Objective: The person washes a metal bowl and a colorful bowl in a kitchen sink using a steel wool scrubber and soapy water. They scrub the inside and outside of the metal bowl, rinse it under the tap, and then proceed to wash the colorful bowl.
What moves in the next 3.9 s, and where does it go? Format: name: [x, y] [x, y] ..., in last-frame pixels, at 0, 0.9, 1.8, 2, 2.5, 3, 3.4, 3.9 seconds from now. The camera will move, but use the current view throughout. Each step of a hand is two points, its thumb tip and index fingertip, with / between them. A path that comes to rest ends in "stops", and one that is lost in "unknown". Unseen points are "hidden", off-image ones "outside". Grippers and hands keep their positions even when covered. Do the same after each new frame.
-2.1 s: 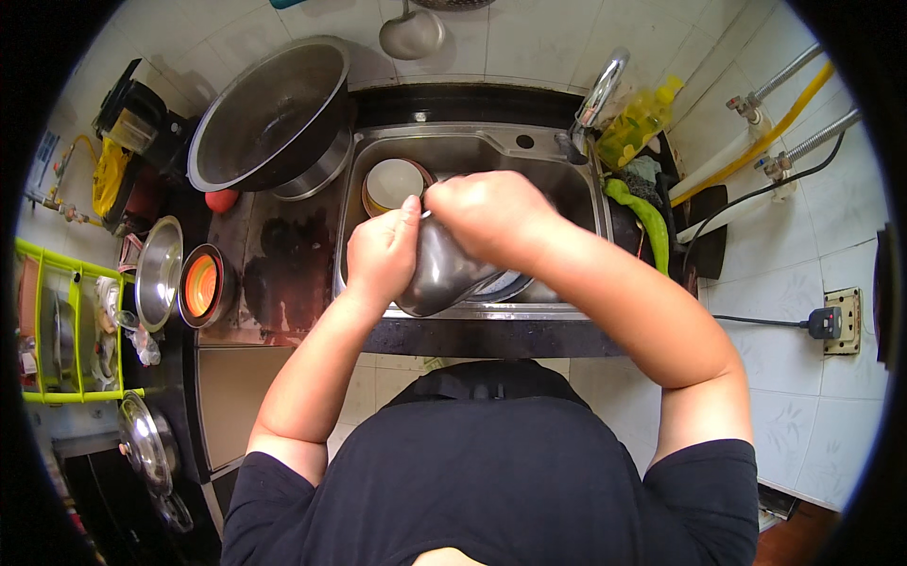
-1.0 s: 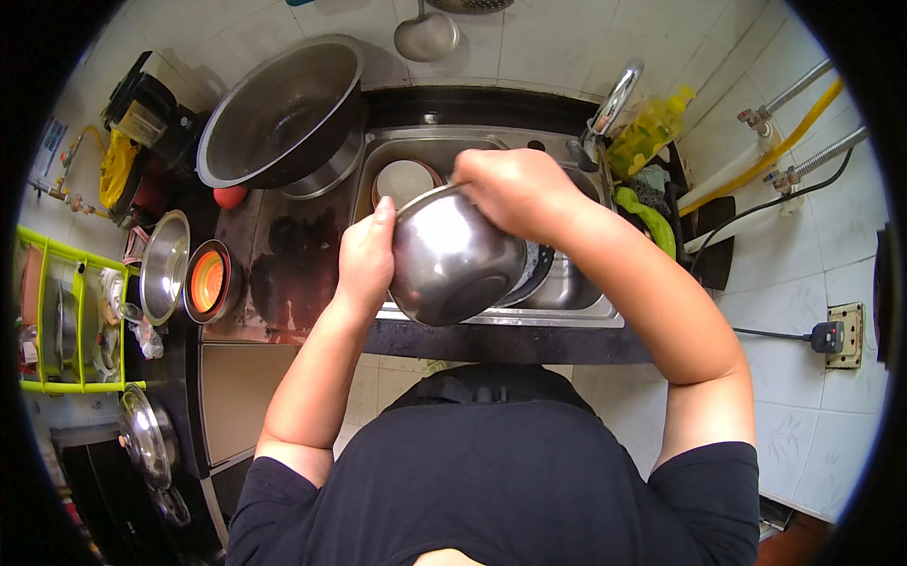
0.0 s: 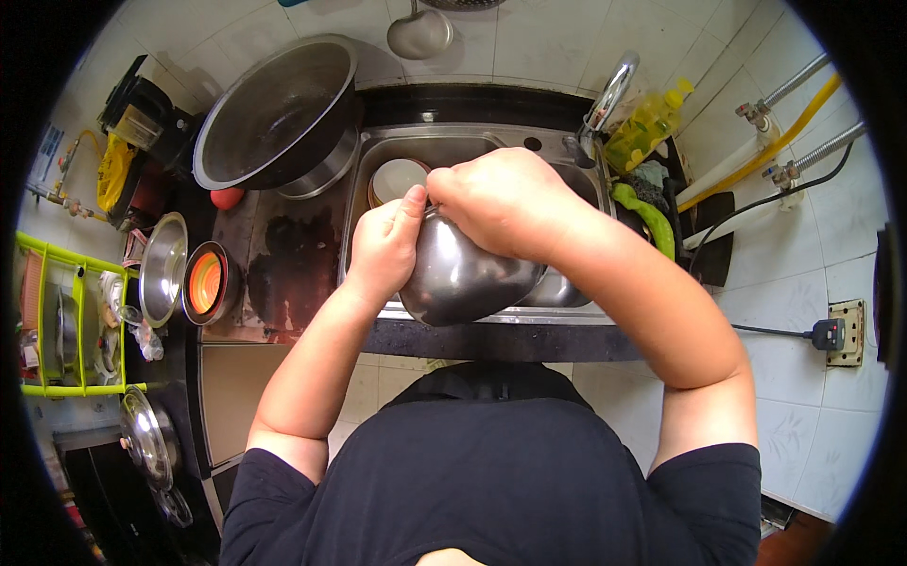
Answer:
stainless steel bowl: [468, 265] [449, 258] [455, 264] [454, 269] [467, 250] [465, 256] [477, 247] [480, 265]
steel wool scrubber: hidden [441, 200] [524, 224] [529, 220] [542, 210] [527, 215] [499, 182] [482, 202]
left hand: [412, 190]/[421, 232] [392, 195]/[414, 233] [359, 192]/[410, 238] [366, 188]/[406, 243] [406, 200]/[407, 227] [451, 202]/[444, 224] [443, 193]/[441, 214] [450, 222]/[450, 238]
right hand: [459, 206]/[463, 195] [444, 215]/[436, 192] [477, 205]/[455, 173] [448, 211]/[423, 180] [507, 184]/[495, 153] [502, 194]/[496, 165] [488, 189]/[502, 162] [481, 212]/[478, 192]

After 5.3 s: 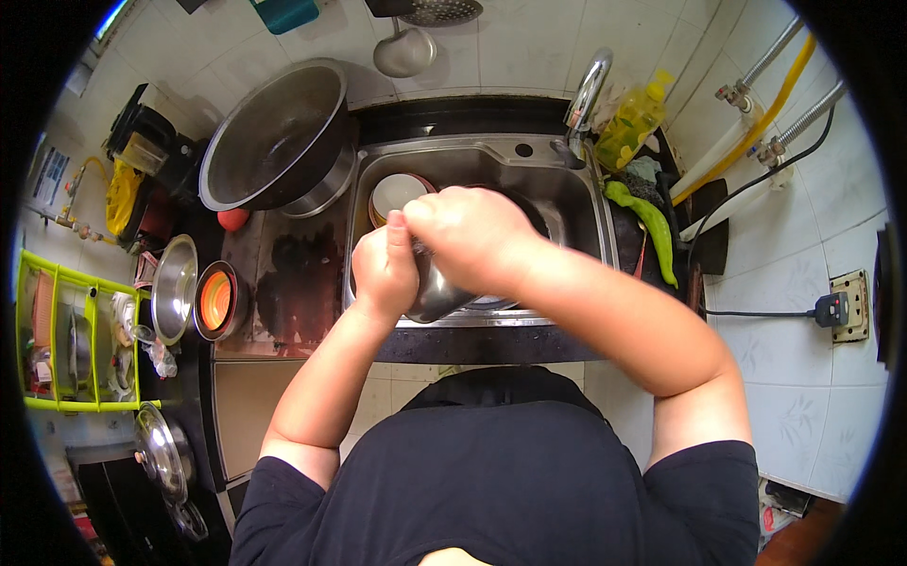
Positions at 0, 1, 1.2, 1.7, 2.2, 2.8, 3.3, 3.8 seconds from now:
stainless steel bowl: [442, 276] [444, 259] [432, 271] [437, 256] [445, 252] [441, 270] [448, 277] [455, 269]
steel wool scrubber: hidden [481, 192] [421, 237] [451, 207] [481, 189] [438, 228] [449, 227] [481, 209]
left hand: [399, 214]/[417, 238] [356, 208]/[399, 248] [374, 210]/[406, 246] [392, 192]/[405, 227] [387, 192]/[396, 230] [409, 201]/[414, 237] [404, 208]/[423, 241] [398, 206]/[421, 242]
right hand: [437, 237]/[430, 225] [459, 207]/[461, 190] [438, 228]/[435, 213] [448, 212]/[454, 194] [464, 204]/[469, 189] [452, 224]/[452, 208] [454, 231]/[457, 214] [467, 219]/[473, 203]

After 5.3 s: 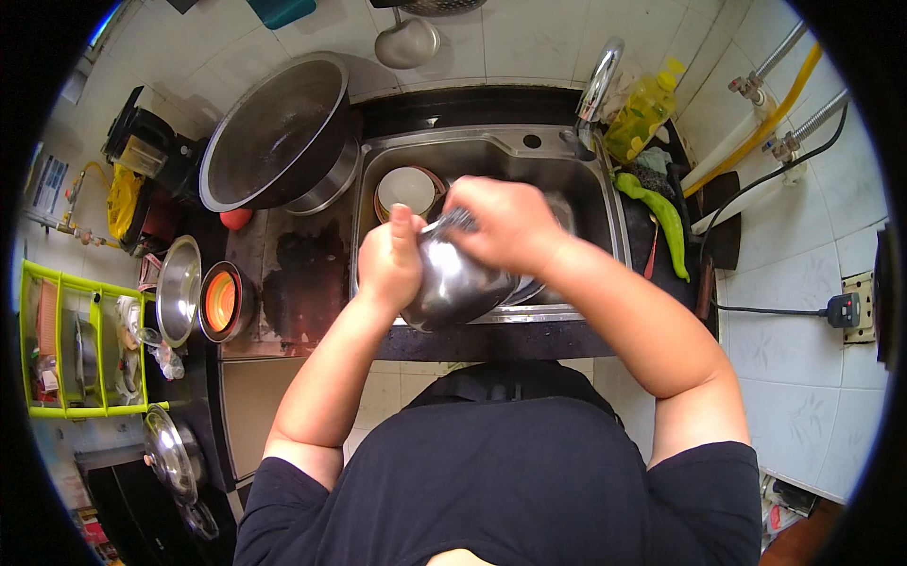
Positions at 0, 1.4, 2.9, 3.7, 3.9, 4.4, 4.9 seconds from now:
stainless steel bowl: [453, 273] [461, 254] [463, 264] [469, 277] [478, 268] [477, 268] [473, 283]
steel wool scrubber: [459, 221] [532, 178] [470, 206] [464, 227] [519, 201] [490, 208] [461, 241]
left hand: [385, 206]/[418, 238] [408, 206]/[410, 235] [433, 206]/[425, 243] [442, 208]/[440, 243] [428, 204]/[433, 243] [427, 200]/[432, 242] [431, 205]/[442, 243]
right hand: [455, 224]/[461, 208] [513, 184]/[524, 175] [470, 207]/[477, 185] [467, 223]/[472, 204] [499, 212]/[504, 193] [479, 217]/[488, 199] [470, 230]/[468, 219]

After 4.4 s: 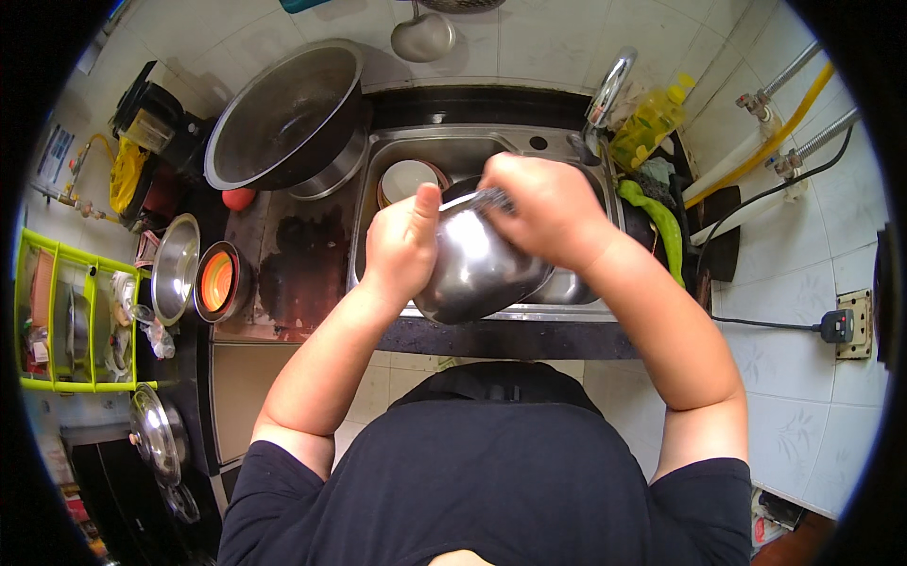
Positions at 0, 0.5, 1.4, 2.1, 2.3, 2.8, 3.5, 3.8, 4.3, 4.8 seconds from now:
stainless steel bowl: [479, 259] [475, 273] [480, 238] [486, 259] [482, 251] [476, 267] [482, 263] [490, 259] [485, 267] [490, 269]
steel wool scrubber: [496, 201] [465, 231] [545, 172] [500, 196] [530, 185] [478, 221] [499, 214] [535, 203] [482, 218] [491, 220]
left hand: [435, 188]/[435, 231] [440, 193]/[446, 233] [440, 171]/[430, 206] [458, 200]/[445, 234] [447, 198]/[437, 234] [454, 209]/[443, 241] [454, 207]/[451, 233] [453, 210]/[450, 235] [453, 208]/[458, 232] [451, 209]/[453, 238]
right hand: [485, 209]/[495, 192] [475, 221]/[473, 210] [530, 175]/[537, 161] [500, 202]/[500, 181] [509, 199]/[511, 179] [479, 220]/[486, 200] [499, 220]/[505, 202] [516, 210]/[520, 194] [496, 219]/[478, 184] [500, 217]/[483, 194]

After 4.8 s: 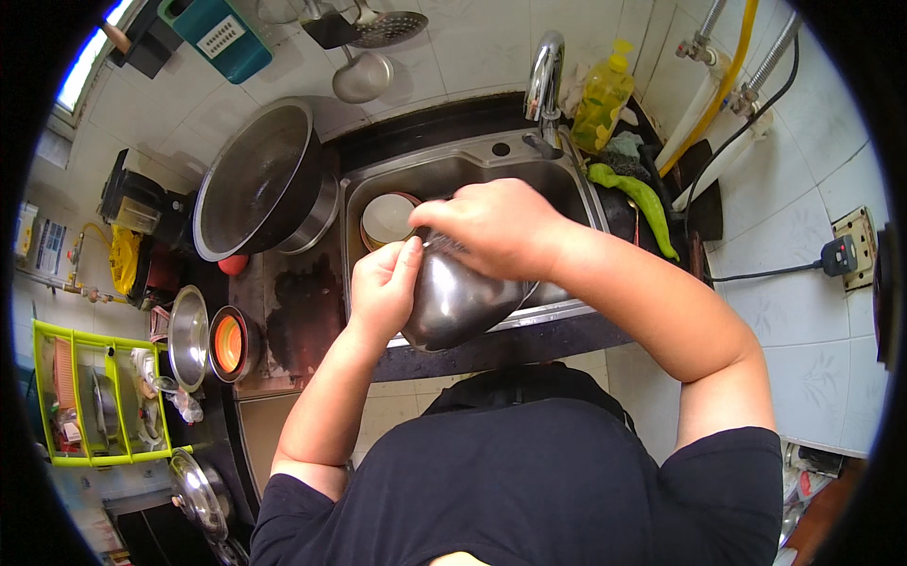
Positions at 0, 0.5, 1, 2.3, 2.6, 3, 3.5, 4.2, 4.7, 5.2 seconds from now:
stainless steel bowl: [461, 289] [452, 275] [442, 275] [458, 272] [459, 271] [462, 253] [471, 266] [470, 258] [460, 265] [448, 262]
steel wool scrubber: [448, 243] [489, 216] [468, 216] [515, 220] [525, 212] [560, 179] [496, 194] [500, 180] [506, 184] [480, 180]
left hand: [410, 241]/[420, 267] [398, 236]/[410, 263] [387, 236]/[398, 265] [432, 242]/[423, 267] [426, 239]/[419, 268] [385, 228]/[399, 234] [425, 209]/[432, 237] [415, 221]/[421, 242] [405, 228]/[411, 250] [385, 226]/[393, 252]
right hand: [456, 238]/[434, 221] [476, 222]/[452, 202] [461, 226]/[435, 197] [503, 220]/[491, 189] [523, 227]/[501, 179] [545, 181]/[540, 162] [482, 207]/[460, 175] [483, 193]/[464, 156] [485, 203]/[462, 171] [462, 194]/[433, 167]

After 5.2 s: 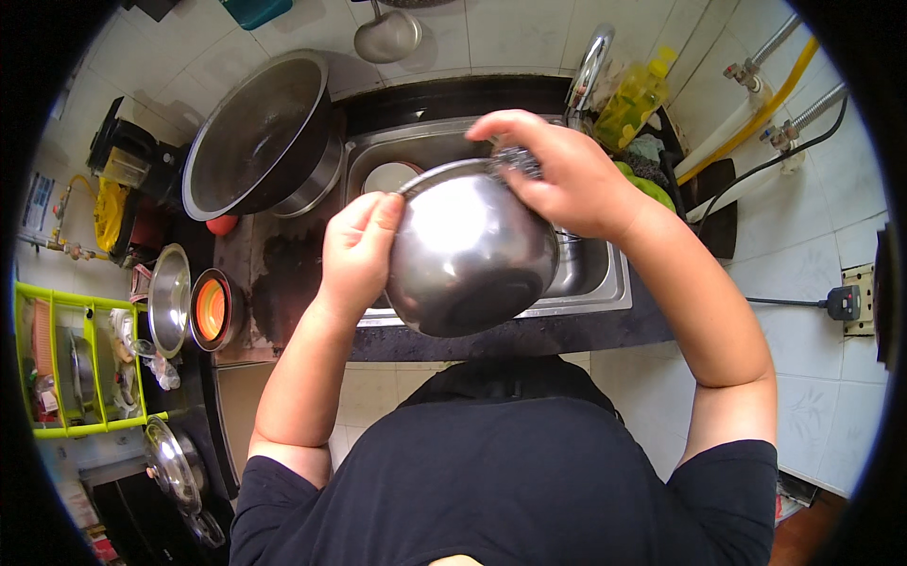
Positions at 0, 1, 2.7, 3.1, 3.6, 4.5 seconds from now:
steel wool scrubber: [519, 164] [495, 179] [539, 175] [534, 165] [540, 176] [530, 178]
left hand: [405, 201]/[408, 231] [398, 215]/[409, 241] [387, 231]/[396, 259] [354, 222]/[380, 246] [414, 194]/[419, 221] [390, 207]/[400, 235]
right hand: [496, 177]/[469, 142] [490, 186]/[457, 159] [508, 186]/[482, 148] [515, 174]/[496, 142] [526, 181]/[504, 150] [517, 178]/[497, 153]

